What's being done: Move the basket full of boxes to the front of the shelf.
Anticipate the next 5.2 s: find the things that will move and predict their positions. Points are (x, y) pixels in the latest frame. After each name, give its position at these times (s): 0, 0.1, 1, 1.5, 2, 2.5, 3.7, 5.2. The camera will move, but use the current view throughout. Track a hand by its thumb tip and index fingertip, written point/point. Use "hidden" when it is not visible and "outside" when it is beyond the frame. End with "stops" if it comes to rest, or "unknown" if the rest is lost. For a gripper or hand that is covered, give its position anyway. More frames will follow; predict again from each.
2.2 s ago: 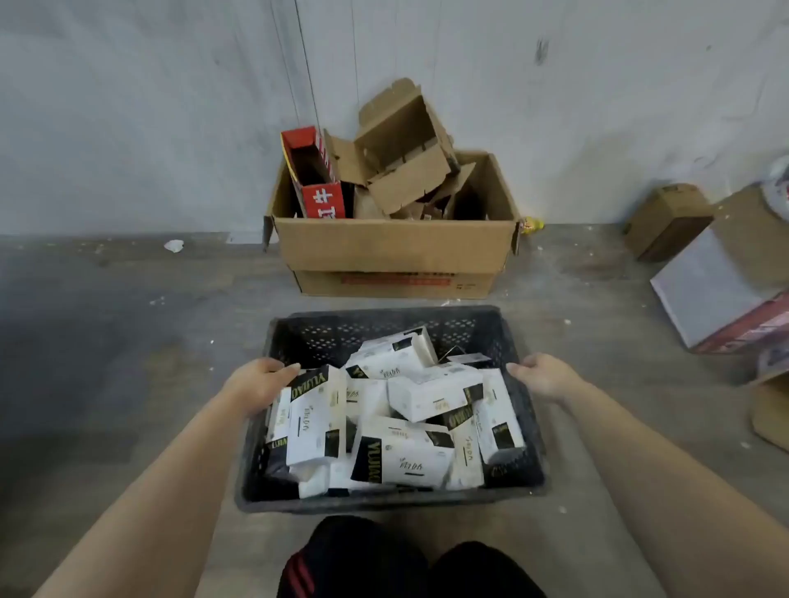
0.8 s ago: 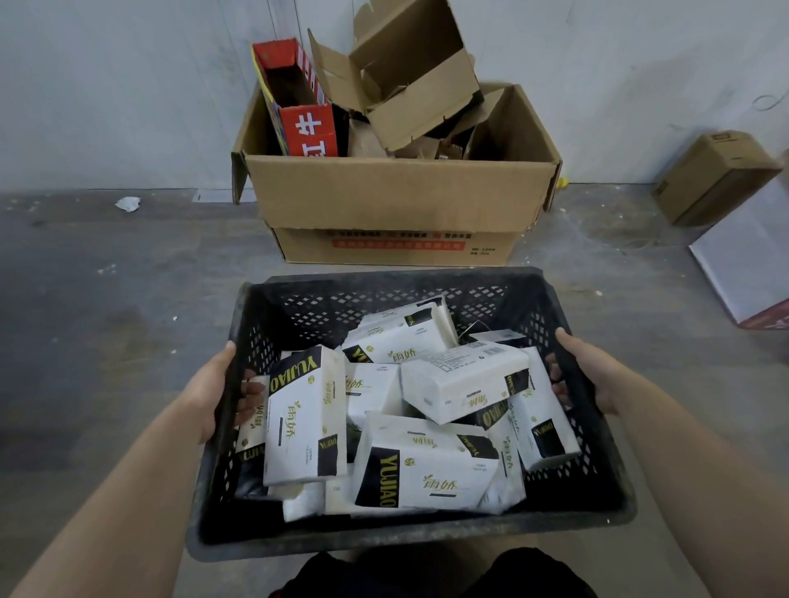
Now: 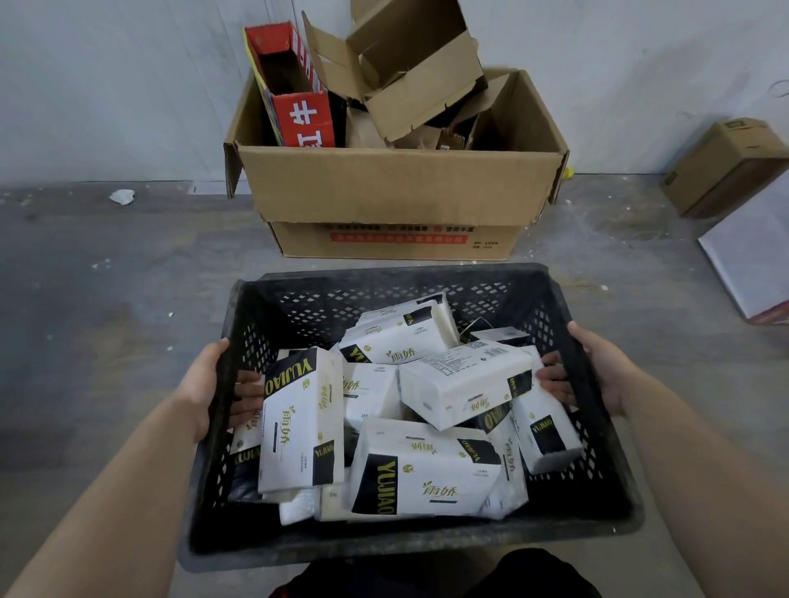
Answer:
black plastic basket: (407, 415) (405, 415) (426, 388) hidden hidden hidden hidden hidden
white and black tissue box: (466, 382) (466, 383) (590, 325) hidden hidden hidden hidden hidden
white and black tissue box: (424, 469) (424, 468) outside hidden hidden hidden hidden hidden
white and black tissue box: (302, 420) (301, 419) (109, 423) hidden hidden hidden hidden hidden
left hand: (233, 341)/(262, 385) (231, 342)/(261, 384) outside unknown
right hand: (562, 324)/(541, 368) (562, 325)/(539, 366) outside/(772, 286) unknown

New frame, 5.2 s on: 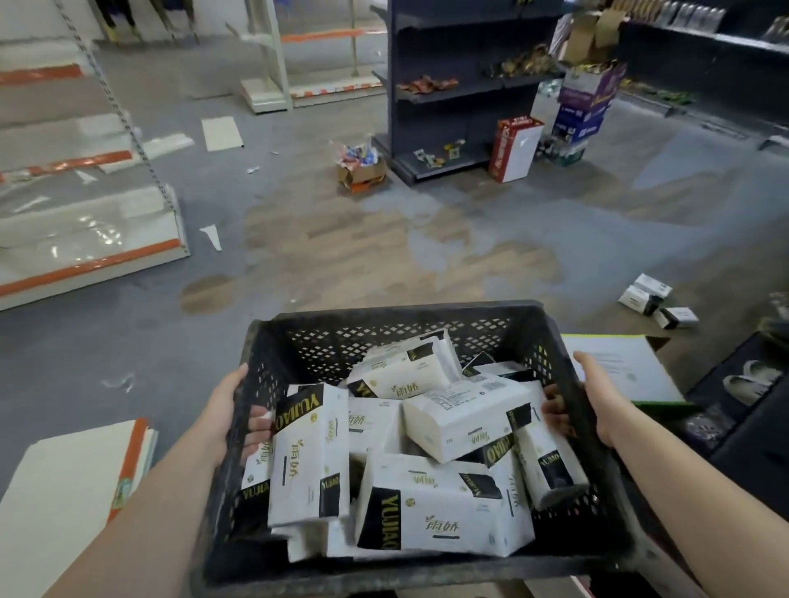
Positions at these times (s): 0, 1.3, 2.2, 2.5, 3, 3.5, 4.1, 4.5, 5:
black plastic basket: (409, 446) (487, 216) (560, 187) (593, 187) (638, 193) (642, 203) (639, 222) (647, 242) (650, 272)
white and black tissue box: (466, 415) (522, 211) (587, 193) (618, 197) (650, 212) (633, 230) (610, 247) (614, 265) (617, 293)
white and black tissue box: (428, 503) (479, 248) (537, 203) (567, 199) (607, 195) (612, 198) (614, 212) (623, 230) (625, 258)
white and black tissue box: (309, 454) (431, 215) (521, 185) (560, 183) (622, 189) (652, 201) (670, 220) (682, 241) (684, 269)
left hand: (250, 367)/(249, 414) (428, 157)/(418, 177) (544, 139)/(526, 152) (591, 140)/(569, 152) (673, 160)/(642, 171) (722, 198)/(689, 198) (745, 240)/(710, 240) (758, 261)/(719, 266) (756, 289)/(718, 295)
right hand: (569, 354)/(550, 397) (605, 211)/(580, 232) (674, 221)/(633, 230) (702, 235)/(656, 243) (710, 262)/(665, 257) (642, 272)/(613, 262) (576, 272)/(568, 260) (575, 287)/(569, 278) (582, 316)/(573, 309)

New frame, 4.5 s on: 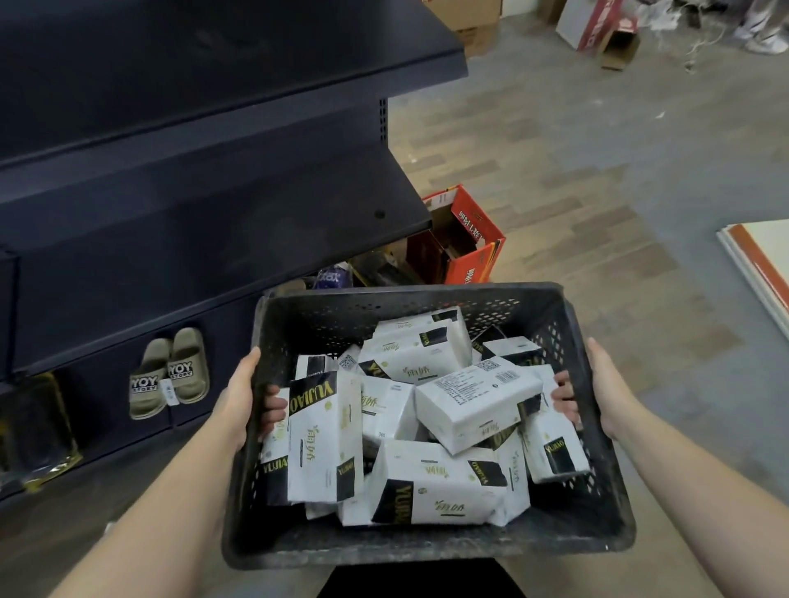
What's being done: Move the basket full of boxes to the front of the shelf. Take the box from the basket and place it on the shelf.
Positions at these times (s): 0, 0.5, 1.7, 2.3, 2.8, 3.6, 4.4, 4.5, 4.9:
black plastic basket: (420, 422) (401, 396) stops
white and black tissue box: (477, 403) (452, 382) (442, 386) (442, 384) (440, 385) stops
white and black tissue box: (438, 485) (410, 433) stops
white and black tissue box: (325, 436) (323, 405) (328, 409) (329, 409) (328, 412) (319, 405) stops
left hand: (260, 346)/(275, 392) (269, 336)/(281, 376) (278, 350)/(289, 385) (264, 350)/(287, 383) (269, 356)/(285, 391) (251, 371)/(263, 393) (381, 412)/(368, 373) (397, 412)/(382, 371) (419, 397)/(398, 359)
right hand: (583, 339)/(563, 384) (543, 330)/(528, 367) (521, 336)/(508, 371) (533, 340)/(513, 372) (524, 333)/(509, 367) (556, 355)/(531, 381) (485, 404)/(478, 377) (484, 401)/(469, 362) (477, 399)/(449, 353)

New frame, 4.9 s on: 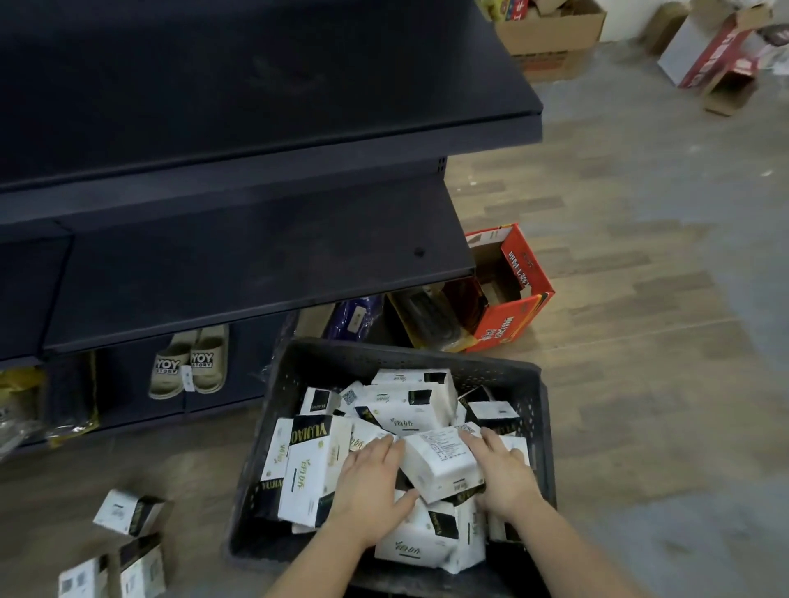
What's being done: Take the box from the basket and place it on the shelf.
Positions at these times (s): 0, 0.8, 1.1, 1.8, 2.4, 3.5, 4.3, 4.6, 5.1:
white and black tissue box: (444, 461) (409, 415) (365, 360) (197, 297) outside outside outside outside outside
left hand: (417, 484)/(404, 430) (408, 451)/(380, 371) (343, 383)/(319, 311) (157, 319)/(131, 258) outside outside outside outside outside
right hand: (484, 493)/(463, 429) (429, 436)/(428, 387) (385, 365)/(371, 307) (215, 308)/(209, 228) outside outside outside outside outside

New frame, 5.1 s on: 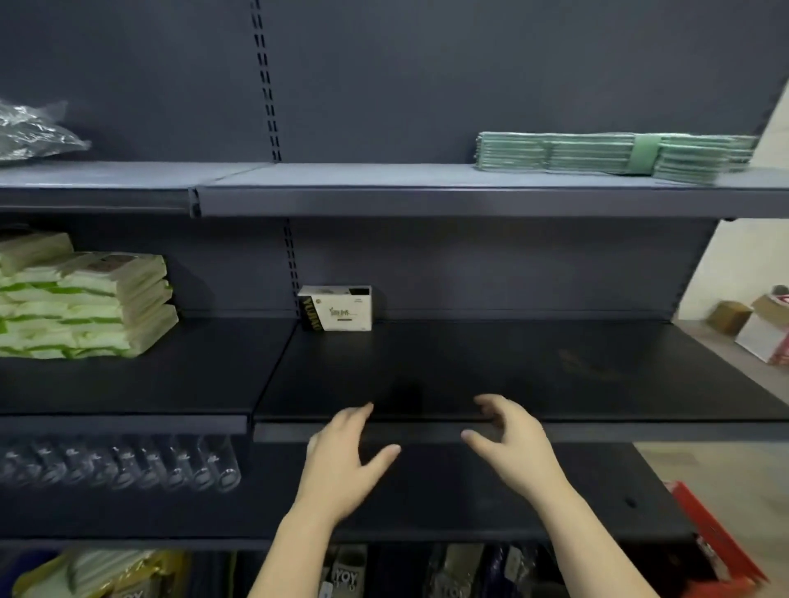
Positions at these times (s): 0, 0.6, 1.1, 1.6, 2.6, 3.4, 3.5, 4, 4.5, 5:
white and black tissue box: outside outside outside outside outside outside outside outside outside (695, 480)
left hand: (396, 440)/(372, 395) outside/(484, 560) outside outside outside outside outside outside/(767, 541) outside/(768, 522) (660, 487)/(596, 405)
right hand: (465, 431)/(474, 396) outside/(607, 558) outside outside outside outside outside outside outside (686, 479)/(671, 426)

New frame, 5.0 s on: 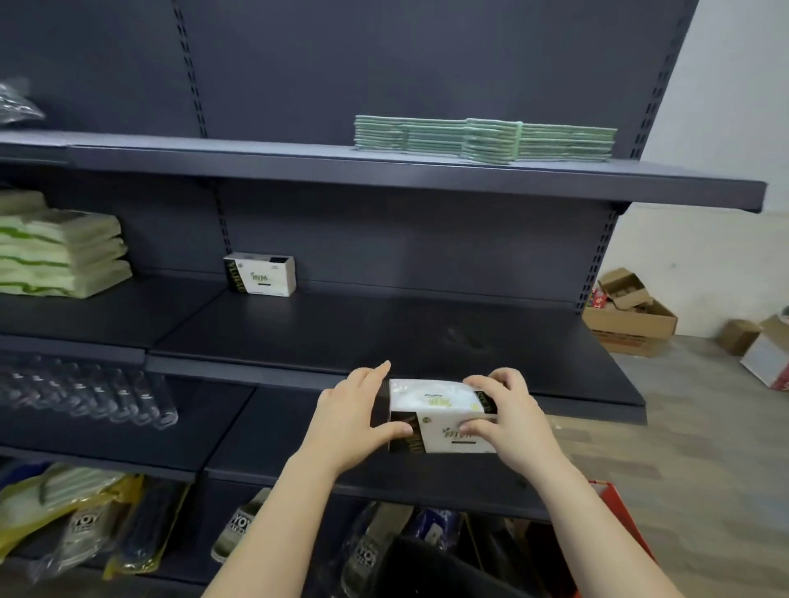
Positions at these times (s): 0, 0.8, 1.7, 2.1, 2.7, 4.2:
white and black tissue box: (441, 415) (322, 323) (328, 281) stops
left hand: (413, 420)/(388, 352) (275, 321)/(268, 284) (280, 311)/(276, 282) (277, 313)/(275, 286) (315, 354)/(314, 319) outside/(404, 592)
right hand: (459, 424)/(465, 380) (317, 326)/(338, 289) (328, 285)/(337, 264) (325, 289)/(337, 263) (345, 345)/(358, 319) outside

